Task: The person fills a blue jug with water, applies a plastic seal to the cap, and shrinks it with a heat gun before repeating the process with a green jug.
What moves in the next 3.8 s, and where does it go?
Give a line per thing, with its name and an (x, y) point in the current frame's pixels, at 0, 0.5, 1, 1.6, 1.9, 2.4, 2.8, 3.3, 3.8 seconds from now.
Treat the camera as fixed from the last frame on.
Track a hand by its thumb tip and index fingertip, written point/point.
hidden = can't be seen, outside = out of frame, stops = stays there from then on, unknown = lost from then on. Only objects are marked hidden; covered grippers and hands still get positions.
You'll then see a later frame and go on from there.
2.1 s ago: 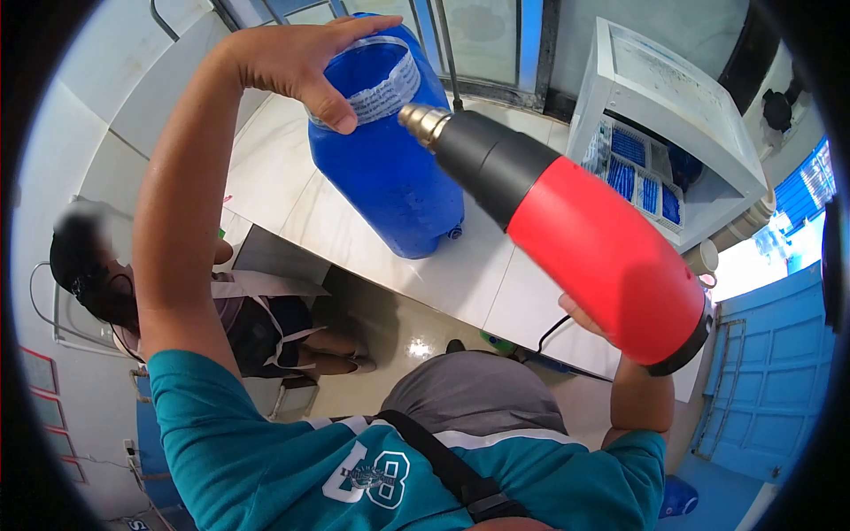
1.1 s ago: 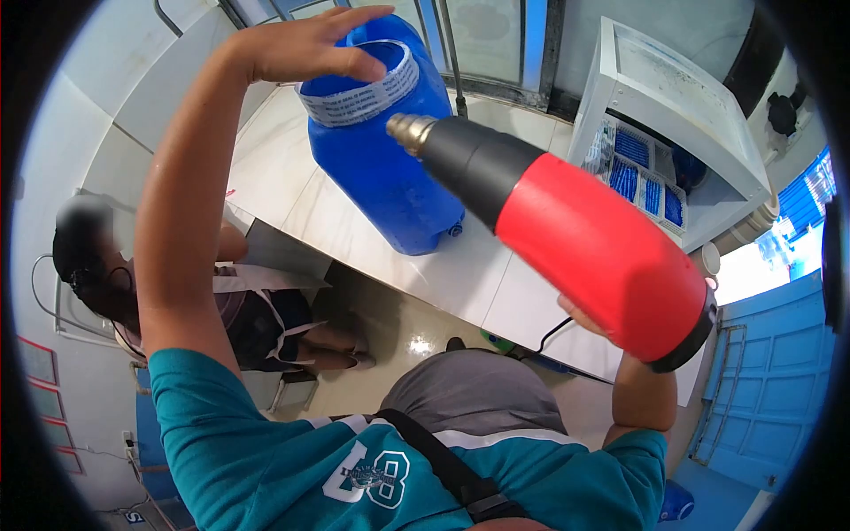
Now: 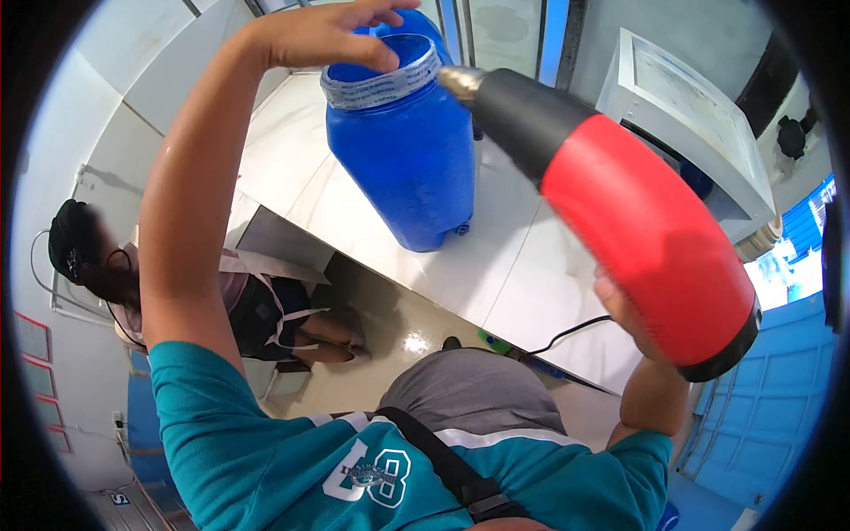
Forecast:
red and black heat gun: hidden (571, 268) (622, 204) (661, 246) (620, 231) (608, 245) (610, 229) (665, 243) (735, 91)
left hand: (394, 54)/(408, 5) (418, 13)/outside (401, 20)/(381, 13) (338, 107)/(329, 17) (320, 30)/(340, 17) (281, 46)/(306, 48) (380, 8)/(365, 11) (441, 91)/outside (358, 46)/outside

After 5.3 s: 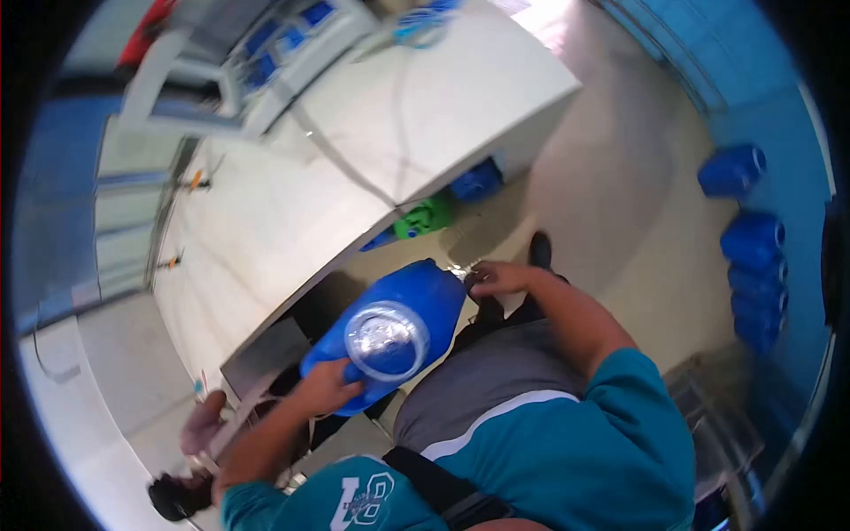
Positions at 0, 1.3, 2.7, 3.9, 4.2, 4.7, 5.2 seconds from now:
blue plastic jug: (388, 332) (649, 65) stops
white printed plastic seal band: (390, 376) (694, 57) hidden hidden hidden hidden hidden
green plastic jug: hidden (611, 399) (611, 399) (666, 402) (725, 369) (506, 502) (193, 404)
round light green lid: hidden (624, 435) (624, 435) (693, 390) (702, 408) outside (280, 297)
left hand: (363, 388)/(361, 365) (636, 158)/(626, 149) (666, 409)/(667, 405) (720, 388)/(721, 373) (730, 397)/(729, 378) outside (248, 402)/(226, 395)
right hand: (478, 284)/(477, 268) (640, 328)/(637, 330) (582, 406)/(573, 405) (681, 419)/(682, 414) (732, 392)/(732, 389) outside (248, 253)/(294, 254)

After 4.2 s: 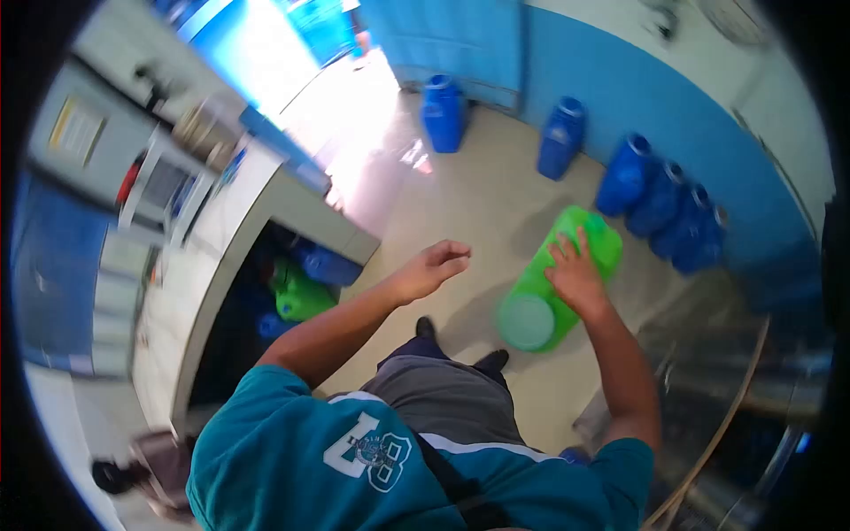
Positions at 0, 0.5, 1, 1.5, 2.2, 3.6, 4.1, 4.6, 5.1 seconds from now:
green plastic jug: (564, 276) (171, 282) (125, 324) (121, 308) (107, 298) (125, 306) stops
round light green lid: (526, 321) (160, 322) (165, 275) (159, 265) (150, 255) (178, 267) (186, 272) stops
left hand: (464, 261)/(467, 252) (148, 315)/(155, 272) (142, 288)/(137, 283) (150, 276)/(145, 272) (99, 292)/(97, 288) (158, 324)/(162, 326) (167, 304)/(168, 302) (166, 294)/(176, 289) (138, 271)/(143, 267)
right hand: (553, 278)/(555, 277) (160, 298)/(152, 296) (158, 254)/(177, 269) (167, 275)/(156, 251) (149, 253)/(153, 248) (184, 274)/(175, 266) (170, 212)/(170, 206) (184, 210)/(185, 200) (143, 254)/(142, 250)

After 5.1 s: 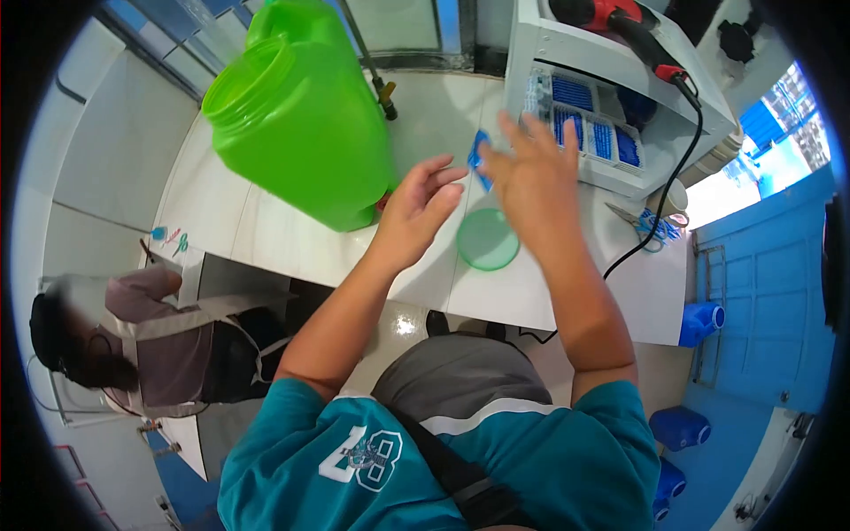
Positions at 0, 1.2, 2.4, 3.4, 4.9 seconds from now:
red and black heat gun: (608, 16) (608, 16) outside (477, 199) (533, 178)
small blue printed plastic seal: (481, 159) (446, 209) (381, 206) stops
left hand: (448, 183)/(454, 167) (438, 215)/(427, 204) (387, 211)/(365, 214) (396, 209)/(372, 203) (370, 211)/(379, 211)
right hand: (497, 163)/(497, 144) (461, 215)/(458, 217) (688, 47)/(666, 29) (486, 243)/(475, 229) (541, 225)/(518, 203)

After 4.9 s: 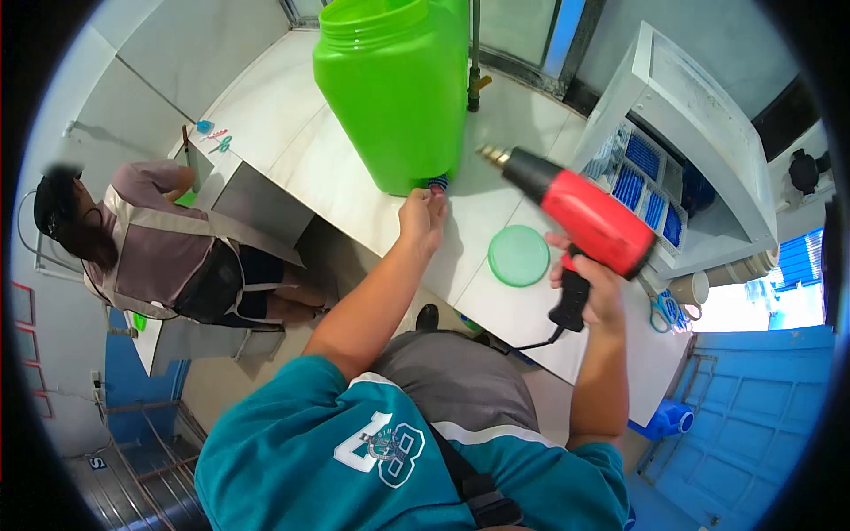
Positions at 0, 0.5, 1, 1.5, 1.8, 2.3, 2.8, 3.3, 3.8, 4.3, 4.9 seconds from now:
red and black heat gun: (584, 215) (763, 96) (699, 70) (700, 77) stops
left hand: (423, 184)/(430, 188) (430, 174)/(454, 184) (444, 219)/(464, 242) (427, 326)/(420, 332) (469, 375)/(463, 365) (575, 460)/(569, 449) (638, 455)/(630, 449) (675, 397)/(664, 392) (680, 410)/(669, 403) (563, 518)/(557, 520) (526, 524)/(517, 521)
right hand: (582, 257)/(566, 230) (746, 112)/(744, 116) (722, 63)/(731, 74) (534, 419)/(536, 417) (446, 505)/(442, 507) (500, 511)/(497, 511) (528, 524)/(521, 526) (660, 460)/(657, 461) (679, 424)/(678, 428) (675, 399)/(675, 396) (596, 434)/(595, 423)

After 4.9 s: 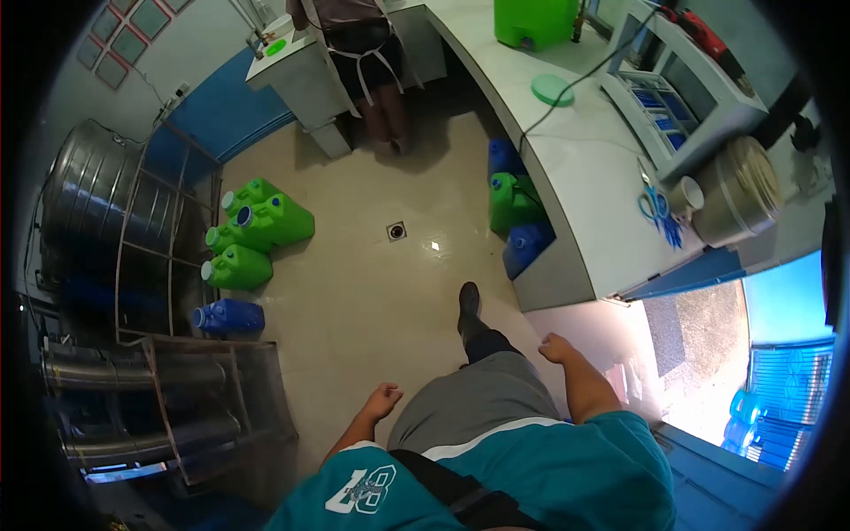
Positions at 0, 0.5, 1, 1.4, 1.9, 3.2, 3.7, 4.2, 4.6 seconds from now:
left hand: (399, 392)/(393, 388) (317, 325)/(312, 329) (336, 217)/(332, 220) (355, 157)/(352, 160) (359, 171)/(361, 175) (518, 56)/(518, 52) stops
right hand: (536, 349)/(542, 342) (481, 249)/(485, 249) (486, 216)/(491, 220) (498, 232)/(501, 240) (485, 163)/(486, 171) (597, 111)/(614, 114) (597, 114)/(616, 117) (597, 112)/(616, 114) (617, 107)/(621, 114)

